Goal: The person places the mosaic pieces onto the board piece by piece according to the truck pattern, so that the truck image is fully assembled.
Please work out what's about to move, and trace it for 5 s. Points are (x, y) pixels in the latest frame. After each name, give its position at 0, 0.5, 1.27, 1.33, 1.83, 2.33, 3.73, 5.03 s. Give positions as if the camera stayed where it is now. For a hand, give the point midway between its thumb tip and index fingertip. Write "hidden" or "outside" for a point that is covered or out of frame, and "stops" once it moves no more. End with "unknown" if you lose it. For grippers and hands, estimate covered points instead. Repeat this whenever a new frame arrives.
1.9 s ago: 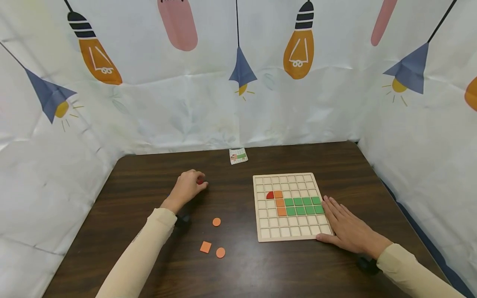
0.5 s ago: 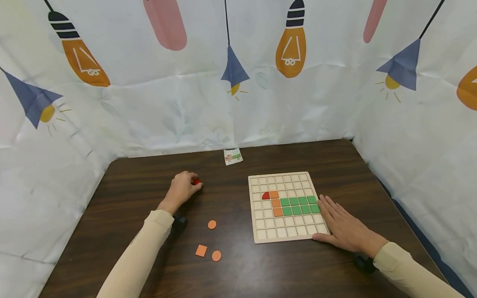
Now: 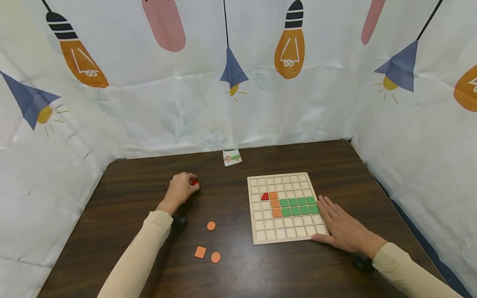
red quarter-circle tile: (195, 183) (195, 183) (211, 187) (212, 187) (226, 192) (240, 195) (257, 204) (257, 207)
left hand: (188, 182) (189, 183) (207, 188) (208, 188) (223, 192) (237, 196) (255, 206) (225, 195)

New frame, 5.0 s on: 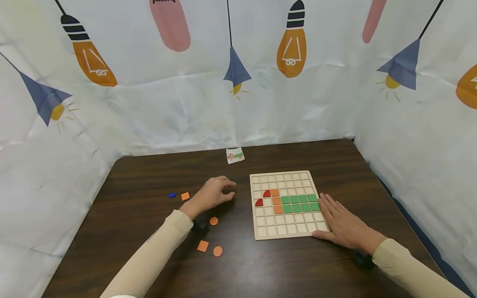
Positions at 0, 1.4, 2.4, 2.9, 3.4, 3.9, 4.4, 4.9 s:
blue semicircle tile: (172, 195) (172, 195) (172, 195) (172, 194) (184, 191) (203, 190) (222, 192) (241, 195)
left hand: (228, 191) (166, 194) (164, 197) (163, 195) (174, 192) (193, 191) (215, 192) (233, 194)

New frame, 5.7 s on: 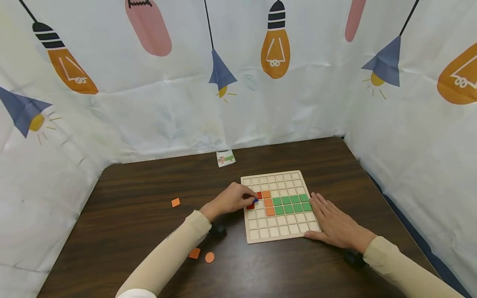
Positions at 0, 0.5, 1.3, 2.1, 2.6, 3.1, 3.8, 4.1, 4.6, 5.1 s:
left hand: (250, 200) (256, 204) (256, 205) (256, 207) (245, 203) (220, 203) (202, 218) (194, 220) (172, 211) (164, 205)

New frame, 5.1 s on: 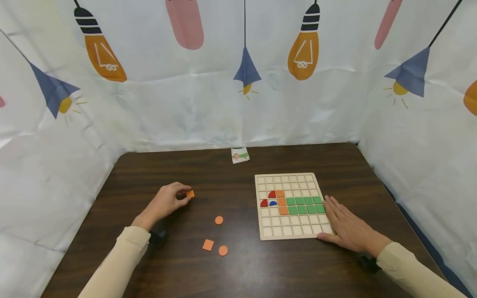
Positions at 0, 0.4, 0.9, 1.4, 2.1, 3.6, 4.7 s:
orange square tile: (190, 195) (190, 194) (198, 193) (220, 195) (249, 200) (267, 205) hidden
left hand: (181, 196) (182, 196) (190, 195) (212, 198) (243, 202) (263, 207) unknown

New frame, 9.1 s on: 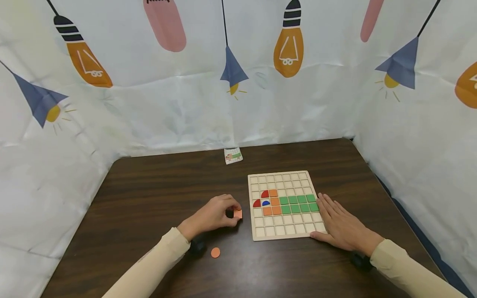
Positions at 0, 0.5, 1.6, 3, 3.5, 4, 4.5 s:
orange square tile: (238, 214) (253, 212) (258, 211) stops
orange round tile: hidden hidden hidden (212, 223) (212, 223) (213, 221) (223, 213)
left hand: (231, 219) (248, 215) (252, 214) (207, 226) (206, 226) (208, 224) (217, 216)

